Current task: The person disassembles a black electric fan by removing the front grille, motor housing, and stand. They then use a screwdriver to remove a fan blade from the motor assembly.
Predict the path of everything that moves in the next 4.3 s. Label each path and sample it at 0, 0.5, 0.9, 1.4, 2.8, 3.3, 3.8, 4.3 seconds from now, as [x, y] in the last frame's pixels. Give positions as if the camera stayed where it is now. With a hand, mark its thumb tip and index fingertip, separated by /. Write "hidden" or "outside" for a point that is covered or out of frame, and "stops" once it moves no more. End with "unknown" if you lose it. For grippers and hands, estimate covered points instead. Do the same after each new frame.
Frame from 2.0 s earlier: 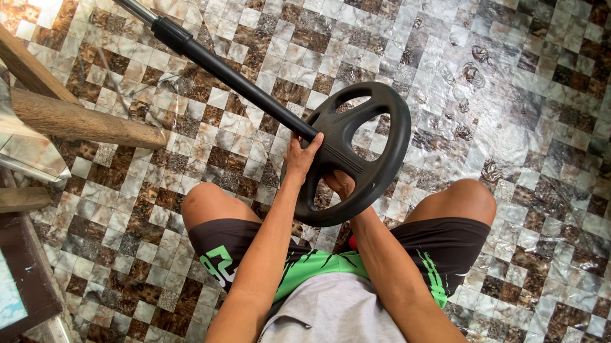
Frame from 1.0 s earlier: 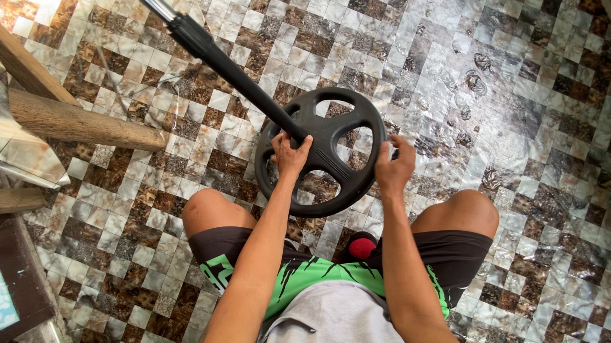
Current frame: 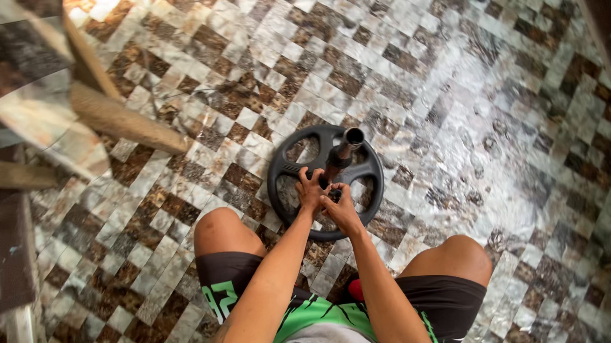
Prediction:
black and chrome stand pole: [340, 157] [340, 157] [340, 157] [340, 157] [340, 157] [340, 157] [359, 151] [371, 74]
black plastic lock nut: [335, 194] [278, 196] outside outside outside stops
left hand: [328, 184]/[321, 172] [255, 195]/[269, 191] outside outside [345, 251]/[335, 236] [329, 192]/[310, 173] [331, 190]/[313, 163] [336, 196]/[335, 173]
right hand: [322, 197]/[333, 189] [269, 201]/[269, 183] outside outside [365, 239]/[362, 222] [320, 182]/[335, 164] [323, 178]/[325, 172] [327, 167]/[328, 164]

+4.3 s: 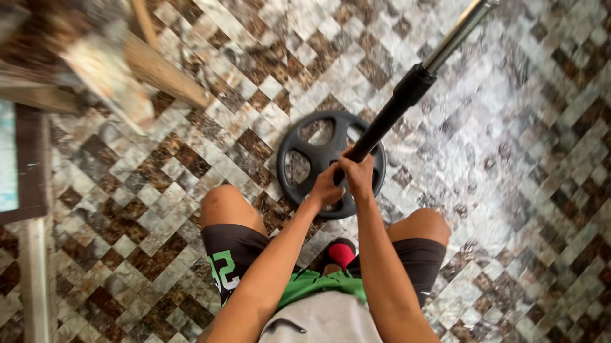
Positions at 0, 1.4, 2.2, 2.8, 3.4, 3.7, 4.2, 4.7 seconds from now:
black and chrome stand pole: [406, 95] hidden hidden outside outside outside outside outside
left hand: [342, 185]/[346, 164] outside unknown

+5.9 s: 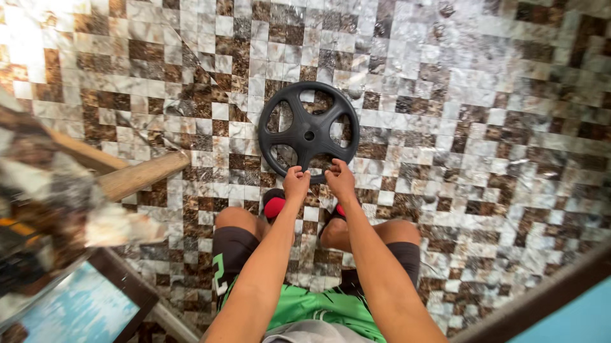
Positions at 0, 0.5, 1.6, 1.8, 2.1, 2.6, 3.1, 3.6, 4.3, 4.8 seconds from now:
round black fan base: [308, 133] [310, 134] [178, 304] [87, 329] outside outside outside outside outside outside
left hand: [309, 171]/[301, 167] [304, 136]/[295, 141] outside/[176, 332] outside outside outside outside outside outside outside
right hand: [327, 170]/[335, 160] [329, 135]/[337, 138] [203, 302]/[243, 262] [98, 329]/[163, 277] outside/[34, 307] outside outside outside outside outside

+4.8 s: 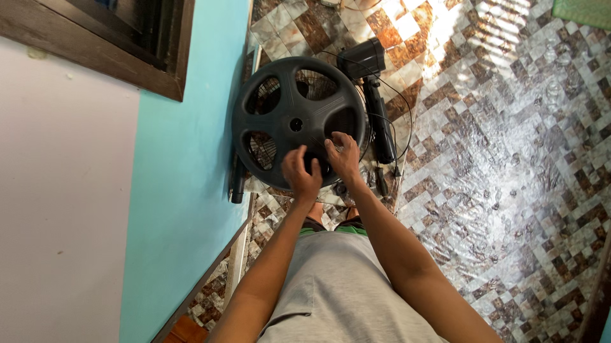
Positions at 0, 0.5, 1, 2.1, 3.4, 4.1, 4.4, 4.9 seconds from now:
black-handled screwdriver: [379, 177] [379, 177] [379, 177] [381, 181] [510, 54] outside outside outside
left hand: [315, 160]/[302, 147] [376, 192]/[373, 191] [410, 219]/[404, 217] [376, 195]/[371, 189] [482, 74]/[486, 75] outside outside outside
right hand: [327, 140]/[334, 133] [374, 180]/[371, 179] [404, 208]/[401, 206] [383, 195]/[388, 188] [515, 69]/[512, 79] outside outside outside

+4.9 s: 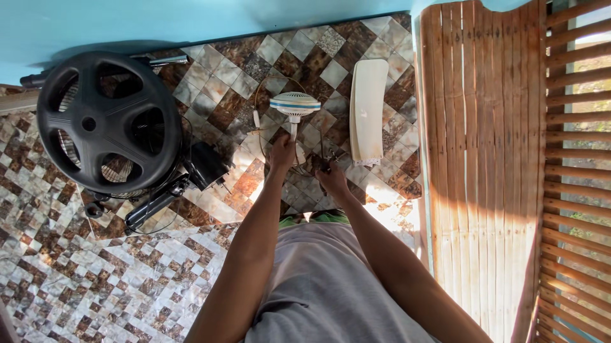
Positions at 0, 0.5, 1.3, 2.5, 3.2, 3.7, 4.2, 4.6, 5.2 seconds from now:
black-handled screwdriver: [323, 157] [323, 147] [322, 154] [326, 163] [345, 171] [369, 142] [382, 138] [387, 169] [346, 186]
white fan motor with cord: [295, 107] [289, 107] [288, 150] [296, 151] stops
white plastic fan blade: [368, 111] [368, 111] [368, 111] [368, 111] [368, 111] [368, 111] [366, 107] [403, 102] [363, 172]
left hand: [292, 140]/[288, 136] [293, 133]/[296, 141] [286, 154]/[297, 153] [287, 144]/[303, 145] [302, 174]/[305, 180] [339, 173]/[341, 175] [351, 178]/[354, 180] [356, 166]/[364, 171] [302, 184]/[307, 183]
right hand: [317, 172]/[324, 170] [316, 162]/[318, 163] [312, 161]/[310, 158] [317, 175]/[317, 173] [332, 178]/[333, 180] [356, 155]/[367, 153] [374, 153]/[380, 149] [373, 164]/[377, 168] [342, 189]/[350, 196]

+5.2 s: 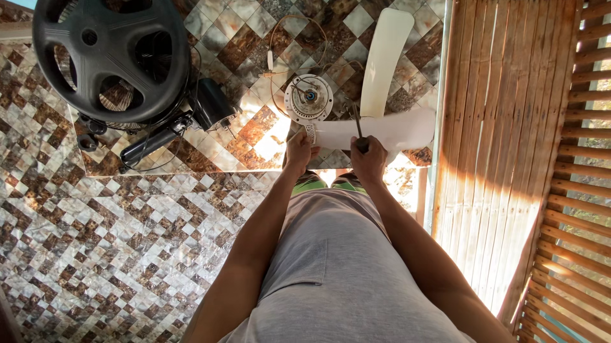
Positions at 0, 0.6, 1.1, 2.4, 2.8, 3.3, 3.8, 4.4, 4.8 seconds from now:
black-handled screwdriver: [360, 133] [353, 136] [358, 136] [362, 131] [380, 139] [375, 144] [360, 142] [346, 139] [352, 145]
white fan motor with cord: [308, 99] [308, 99] [308, 100] [304, 104] [317, 143] [321, 144] [311, 118] [304, 121] [310, 135]
white plastic fan blade: [374, 131] [355, 166] [356, 162] [352, 160] [365, 167] [368, 174] [354, 171] [343, 169] [351, 174]
left hand: [309, 138]/[314, 137] [308, 135]/[313, 140] [314, 130]/[318, 136] [305, 110]/[295, 100] [318, 148]/[312, 137] [324, 145]/[313, 136] [315, 121]/[301, 113] [309, 126]/[293, 118] [317, 141]/[301, 134]
right hand: [353, 140]/[361, 148] [348, 147]/[354, 148] [351, 146]/[359, 147] [353, 141]/[356, 145] [369, 151]/[372, 154] [368, 155]/[371, 157] [353, 153]/[358, 155] [339, 152]/[346, 153] [347, 157]/[355, 160]

